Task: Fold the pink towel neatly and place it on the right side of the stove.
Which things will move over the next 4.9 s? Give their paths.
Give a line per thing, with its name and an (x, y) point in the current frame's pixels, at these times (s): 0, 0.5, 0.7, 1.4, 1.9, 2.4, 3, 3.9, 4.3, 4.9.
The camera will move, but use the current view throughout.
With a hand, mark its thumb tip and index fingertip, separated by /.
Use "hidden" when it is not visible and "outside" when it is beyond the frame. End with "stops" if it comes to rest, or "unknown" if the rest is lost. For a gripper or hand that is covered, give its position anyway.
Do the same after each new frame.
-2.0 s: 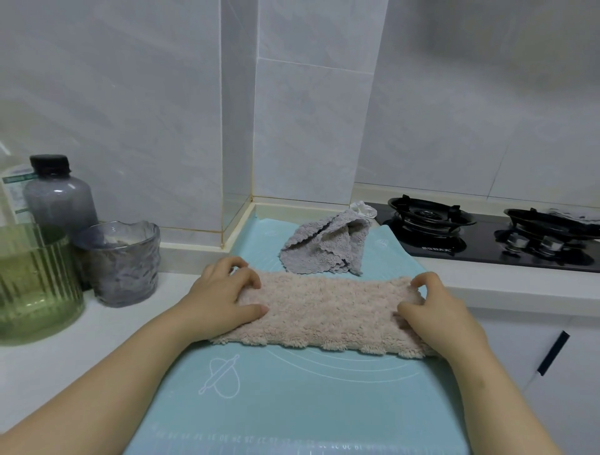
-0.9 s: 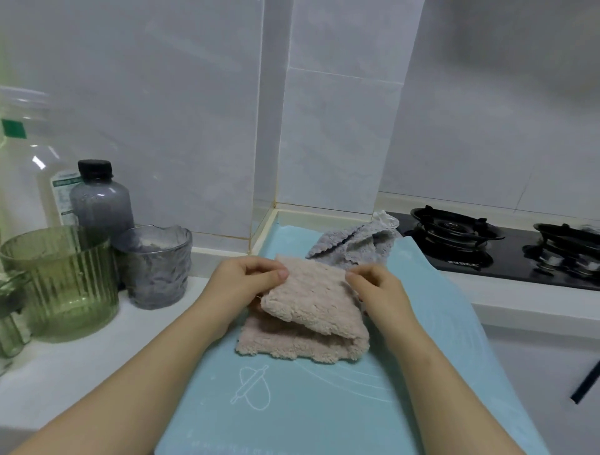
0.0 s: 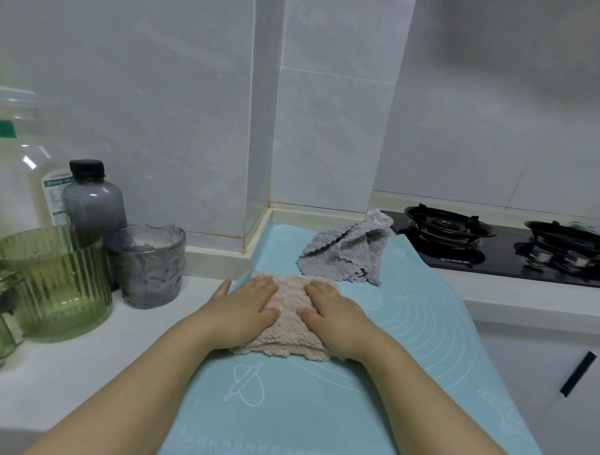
pink towel: (289, 317) (290, 317) (291, 317) (295, 297) (350, 243) outside outside outside outside outside
left hand: (277, 305)/(280, 279) (279, 305)/(280, 284) (275, 296)/(280, 283) (273, 296)/(279, 285) (321, 232)/(307, 240) (590, 282)/(573, 251) outside outside outside outside
right hand: (298, 305)/(302, 277) (300, 306)/(317, 275) (311, 294)/(332, 268) (310, 302)/(323, 304) (368, 229)/(342, 238) outside outside outside outside outside

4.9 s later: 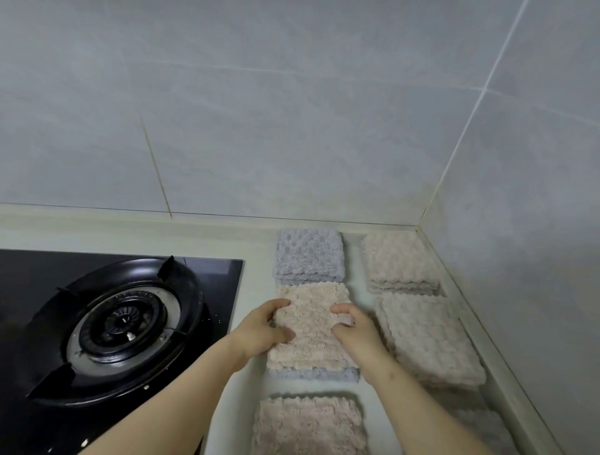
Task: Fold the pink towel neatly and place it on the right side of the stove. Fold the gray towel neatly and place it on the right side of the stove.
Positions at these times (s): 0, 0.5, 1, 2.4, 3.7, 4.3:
pink towel: (311, 326) (311, 330) (311, 338) hidden hidden hidden
left hand: (295, 336)/(293, 303) (302, 341)/(292, 300) (221, 313)/(228, 299) unknown
right hand: (337, 329)/(328, 308) (329, 333)/(330, 306) (272, 307)/(267, 290) unknown

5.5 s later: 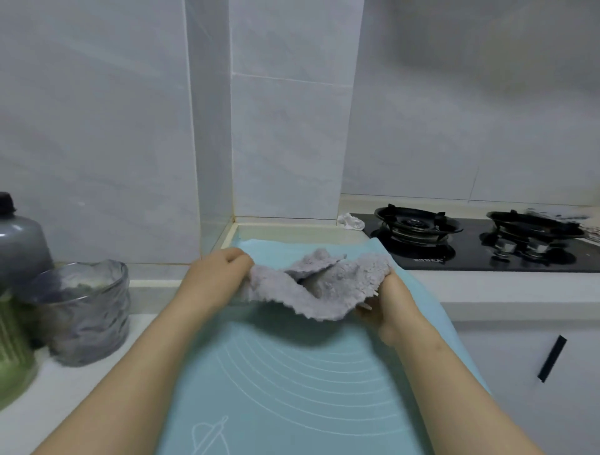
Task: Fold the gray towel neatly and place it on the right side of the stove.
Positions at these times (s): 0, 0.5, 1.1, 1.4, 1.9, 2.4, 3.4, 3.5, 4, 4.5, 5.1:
gray towel: (317, 284) (303, 335) (303, 328) (301, 330) (309, 331) (307, 331) (326, 366) (331, 366) (332, 369) (327, 417) (315, 339)
left hand: (254, 251)/(261, 262) (297, 318)/(294, 295) (287, 302)/(287, 282) (292, 312)/(289, 294) (295, 341)/(300, 319) (272, 402)/(274, 353) (227, 402)/(248, 388) (219, 401)/(239, 392) (235, 411)/(244, 412) (181, 443)/(203, 441) (233, 284)/(235, 286)
right hand: (362, 269)/(347, 266) (335, 293)/(333, 280) (344, 297)/(349, 270) (337, 295)/(333, 274) (350, 281)/(344, 275) (400, 381)/(369, 340) (453, 411)/(482, 441) (464, 418)/(462, 429) (463, 423)/(471, 437) outside (397, 289)/(393, 295)

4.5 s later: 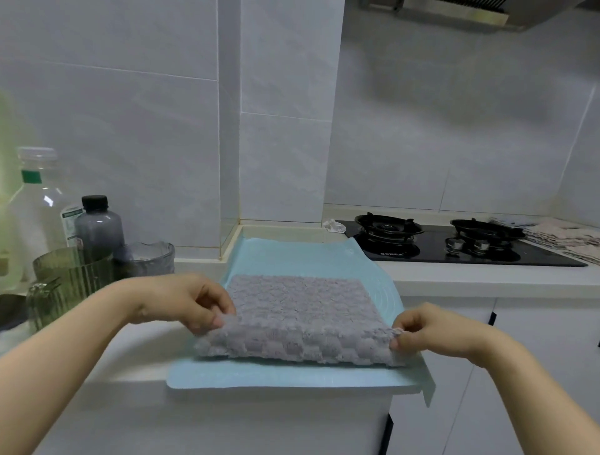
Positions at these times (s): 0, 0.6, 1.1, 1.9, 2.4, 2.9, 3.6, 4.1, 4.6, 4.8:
gray towel: (298, 319) (298, 301) (299, 300) (299, 303) (303, 297) (308, 296) (265, 285) (265, 290) stops
left hand: (219, 325)/(230, 325) (241, 262)/(242, 265) (241, 264)/(241, 268) (240, 267)/(248, 269) (249, 254)/(259, 240) (282, 289)/(282, 273) (243, 230)/(262, 253) (262, 270)/(263, 263) (253, 274)/(264, 260) (264, 273)/(260, 280)
right hand: (389, 345)/(401, 349) (356, 267)/(354, 272) (358, 269)/(357, 276) (354, 276)/(355, 284) (355, 270)/(355, 260) (350, 283)/(349, 265) (266, 236)/(271, 218) (281, 263)/(282, 257) (276, 272)/(272, 272) (273, 275)/(274, 269)

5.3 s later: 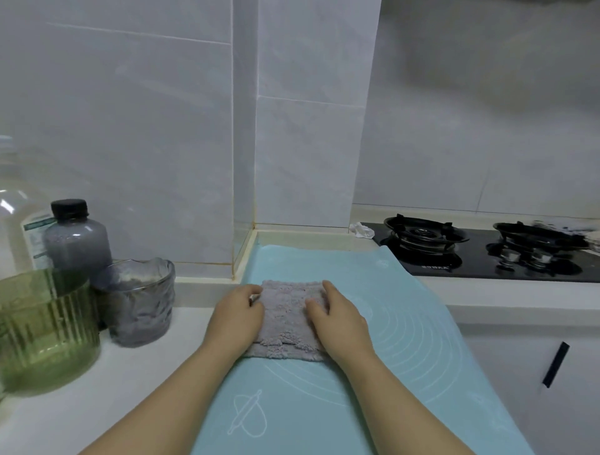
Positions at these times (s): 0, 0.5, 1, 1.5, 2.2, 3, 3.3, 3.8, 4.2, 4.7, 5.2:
gray towel: (287, 319) (278, 321) (290, 321) (293, 321) (266, 346) (456, 318) (582, 344) outside outside outside outside
left hand: (255, 295)/(262, 283) (256, 297)/(259, 289) (279, 313)/(281, 301) (277, 303)/(255, 289) (275, 317)/(250, 267) (514, 227)/(482, 224) outside outside outside outside outside
right hand: (309, 296)/(321, 275) (294, 311)/(288, 293) (297, 308)/(300, 285) (312, 306)/(332, 304) (303, 303)/(312, 281) (562, 230)/(558, 229) outside outside outside outside outside

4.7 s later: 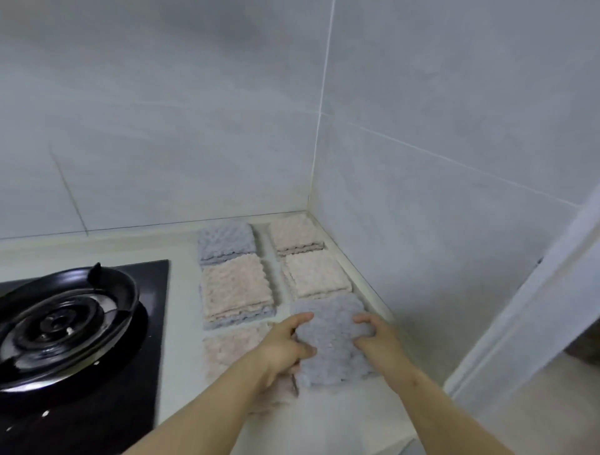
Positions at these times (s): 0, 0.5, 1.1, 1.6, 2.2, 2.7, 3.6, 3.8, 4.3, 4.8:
pink towel: (236, 286) (236, 286) (236, 286) (236, 286) (236, 286) (236, 286) (255, 281) (263, 274) (266, 269) (261, 267)
gray towel: (332, 340) (344, 341) (338, 339) (335, 330) stops
stack of folded gray towels: (226, 241) (226, 241) (226, 241) (226, 241) (230, 241) (253, 241) (255, 228) stops
folded blue-gray towel: (240, 318) (240, 318) (240, 318) (240, 318) hidden hidden (261, 314) (268, 307) (285, 297) (279, 294)
stack of folded pale pink towels: (316, 274) (316, 274) (316, 274) (316, 274) (316, 274) (316, 274) (316, 274) (316, 274) (317, 272) (313, 262)
left hand: (315, 349)/(316, 317) (345, 350)/(339, 314) (335, 333)/(332, 314) (240, 263)/(238, 254) (212, 234)/(200, 226) (244, 242)/(235, 235) (237, 275)/(231, 285) (250, 271)/(245, 275) (295, 292)/(272, 266) (266, 318)/(267, 275)
right hand: (351, 341)/(349, 324) (371, 328)/(367, 308) (366, 332)/(359, 313) (311, 280)/(304, 265) (284, 237)/(282, 229) (288, 237)/(285, 228) (304, 258)/(304, 252) (304, 261)/(299, 251) (310, 303)/(294, 269) (307, 286)/(291, 259)

